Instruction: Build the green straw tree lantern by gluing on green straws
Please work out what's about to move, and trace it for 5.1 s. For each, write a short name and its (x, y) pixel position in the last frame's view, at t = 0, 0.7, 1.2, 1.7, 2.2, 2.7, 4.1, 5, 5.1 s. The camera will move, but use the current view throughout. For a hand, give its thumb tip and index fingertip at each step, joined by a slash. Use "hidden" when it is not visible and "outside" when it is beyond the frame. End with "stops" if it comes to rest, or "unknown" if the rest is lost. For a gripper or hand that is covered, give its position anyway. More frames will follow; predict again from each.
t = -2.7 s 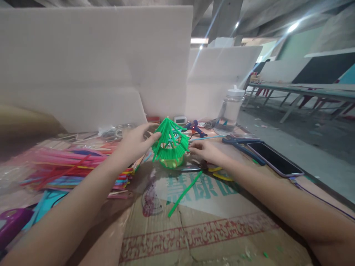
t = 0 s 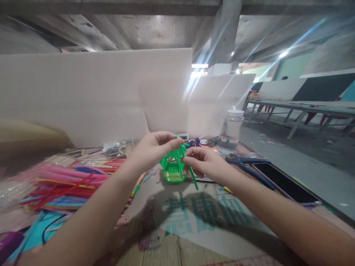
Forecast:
green straw: (189, 164) (199, 166) (196, 173) (197, 142) (182, 144) (200, 138) (193, 146) (206, 136) (195, 145)
left hand: (184, 143)/(182, 148) (173, 135)/(168, 139) (176, 146)/(169, 138) (174, 148)/(173, 137) (173, 148)/(174, 137) (173, 148)/(173, 137) (172, 147)/(170, 148) (168, 148)/(165, 151) (169, 148)/(165, 151)
right hand: (181, 159)/(185, 163) (193, 151)/(196, 155) (188, 159)/(192, 163) (198, 148)/(196, 146) (180, 149)/(179, 149) (191, 143)/(191, 145) (186, 151)/(186, 156) (192, 143)/(195, 150) (188, 152)/(189, 153)

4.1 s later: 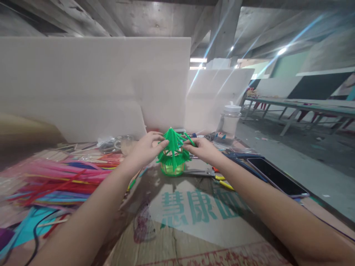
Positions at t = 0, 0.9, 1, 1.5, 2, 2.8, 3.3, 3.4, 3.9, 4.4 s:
green straw: (190, 140) (203, 129) (192, 138) (181, 157) (203, 141) (182, 142) (197, 142) (195, 148) (183, 162) (187, 163)
left hand: (169, 140)/(167, 142) (165, 141)/(162, 145) (165, 141)/(162, 145) (166, 143)/(163, 147) (163, 142)/(161, 146) (185, 145)/(183, 148) (146, 120)/(147, 124) (147, 123)/(144, 111) (175, 139)/(175, 145) (175, 138)/(175, 140)
right hand: (182, 145)/(182, 150) (189, 137)/(192, 143) (184, 145)/(185, 147) (183, 152)/(178, 151) (189, 130)/(194, 145) (172, 157)/(175, 159) (189, 131)/(181, 139) (186, 136)/(181, 137) (173, 152)/(176, 157) (175, 150)/(178, 154)

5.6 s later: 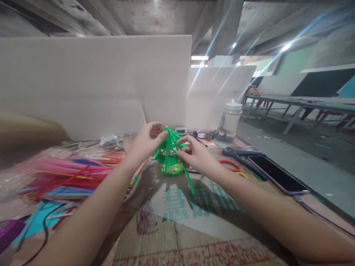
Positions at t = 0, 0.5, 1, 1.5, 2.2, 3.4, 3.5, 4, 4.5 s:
green straw tree lantern: (170, 153) (169, 153) (170, 153) (170, 156) (171, 152) (159, 158) stops
green straw: (184, 165) (183, 170) (183, 169) (182, 166) (151, 133) (144, 145) (145, 144) (142, 142) (147, 145)
blue hot glue gun: (195, 136) (195, 136) (195, 136) (195, 136) (195, 136) (197, 126) (199, 130) (201, 136) (200, 139)
left hand: (167, 131)/(163, 127) (169, 135)/(167, 128) (170, 136)/(168, 128) (174, 133)/(170, 132) (164, 131)/(159, 132) (158, 142)/(156, 152) (158, 142)/(156, 153) (157, 142)/(155, 140) (166, 150)/(164, 143)
right hand: (175, 153)/(178, 147) (175, 156)/(178, 151) (176, 155)/(173, 144) (174, 154)/(178, 149) (203, 138)/(205, 138) (189, 136)/(189, 138) (190, 138)/(192, 144) (193, 142)/(190, 151) (194, 149)/(187, 155)

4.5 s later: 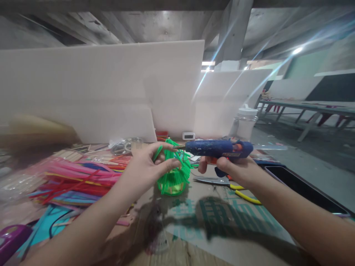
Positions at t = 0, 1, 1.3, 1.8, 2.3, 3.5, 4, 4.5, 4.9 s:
green straw: (158, 153) (136, 141) (131, 139) (152, 149) stops
blue hot glue gun: (219, 149) (234, 129) (218, 142) (210, 152) (209, 154) (210, 151) (209, 153) (209, 155) (208, 158)
right hand: (213, 161)/(202, 166) (228, 134)/(221, 143) (209, 149)/(208, 159) (198, 162)/(198, 156) (197, 164)/(193, 153) (200, 161)/(200, 153) (200, 164)/(195, 152) (200, 166)/(197, 159) (199, 173)/(187, 152)

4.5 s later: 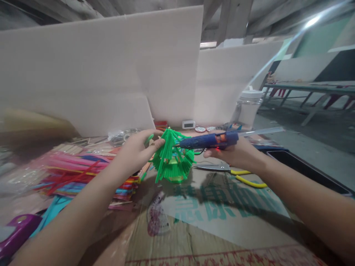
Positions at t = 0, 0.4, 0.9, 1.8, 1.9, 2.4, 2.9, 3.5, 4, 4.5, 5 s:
right hand: (200, 153)/(197, 146) (199, 160)/(186, 139) (198, 163)/(187, 140) (203, 163)/(187, 139) (202, 163)/(187, 140) (201, 163)/(187, 144) (202, 161)/(190, 142) (202, 156)/(195, 142) (201, 162)/(194, 148) (201, 159)/(198, 147) (201, 154)/(199, 143)

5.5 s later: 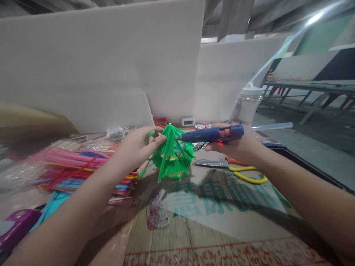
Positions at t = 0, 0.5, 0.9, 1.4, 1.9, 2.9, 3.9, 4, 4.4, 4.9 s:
blue hot glue gun: (213, 134) (214, 133) (217, 131) (212, 136) (213, 132) (211, 136) (227, 122) (228, 113) (223, 116) (213, 134)
right hand: (200, 148)/(197, 136) (200, 144)/(203, 137) (202, 144)/(206, 140) (201, 148)/(202, 140) (202, 143)/(207, 139) (201, 148)/(201, 141) (215, 135)/(214, 133) (218, 124)/(218, 132) (216, 123)/(216, 131) (205, 146)/(203, 139)

